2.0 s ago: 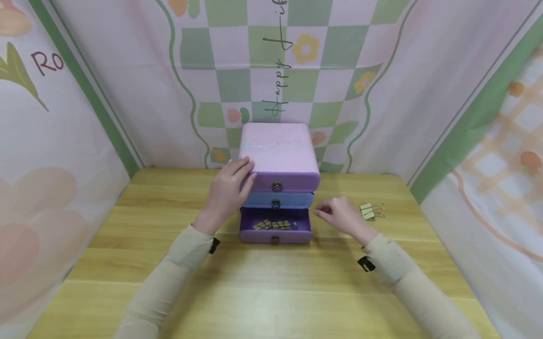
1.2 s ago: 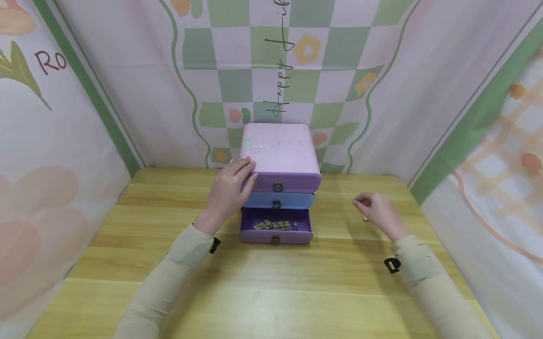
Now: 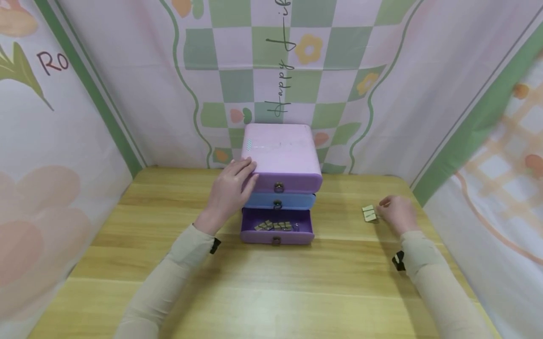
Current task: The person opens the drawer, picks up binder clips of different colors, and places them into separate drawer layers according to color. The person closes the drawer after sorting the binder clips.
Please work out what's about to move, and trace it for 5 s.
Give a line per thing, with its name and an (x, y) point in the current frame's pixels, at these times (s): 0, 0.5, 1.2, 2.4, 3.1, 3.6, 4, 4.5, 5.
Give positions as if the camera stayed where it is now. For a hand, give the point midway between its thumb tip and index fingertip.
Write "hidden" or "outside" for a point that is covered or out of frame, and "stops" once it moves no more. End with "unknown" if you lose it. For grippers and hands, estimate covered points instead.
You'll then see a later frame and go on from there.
bunch of yellow binder clips: (370, 214) (368, 214) (367, 215) (356, 219) (340, 220) (324, 219) (308, 219) (295, 224) (280, 223)
right hand: (390, 206) (388, 208) (385, 208) (371, 210) (354, 211) (338, 212) (323, 212) (306, 214) (288, 212)

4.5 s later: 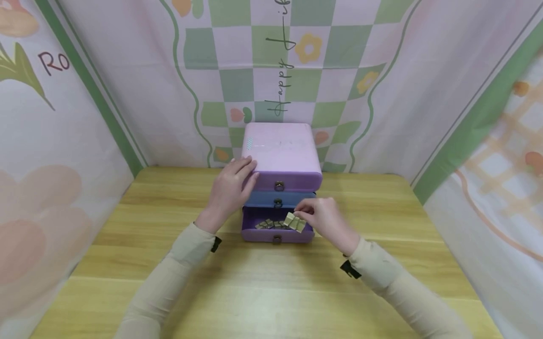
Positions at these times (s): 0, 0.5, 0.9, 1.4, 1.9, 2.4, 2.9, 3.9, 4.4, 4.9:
bunch of yellow binder clips: (295, 222) (281, 222) (269, 221) (257, 225) (255, 220) (253, 220) (248, 220) hidden hidden hidden
right hand: (306, 213) (289, 211) (276, 209) (266, 209) (263, 202) (259, 203) (251, 199) (261, 221) stops

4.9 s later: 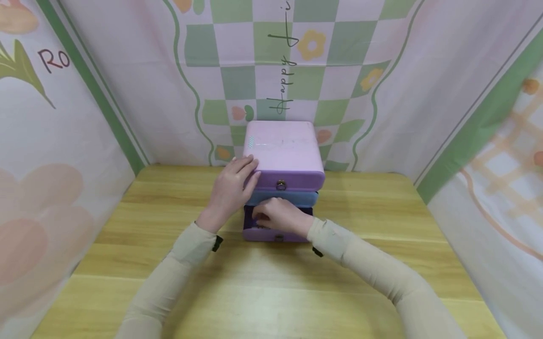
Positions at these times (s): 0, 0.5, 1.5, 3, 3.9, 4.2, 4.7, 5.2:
right hand: (267, 221) (272, 213) (290, 221) (293, 243) (291, 243) (290, 242) (290, 236) (289, 229)

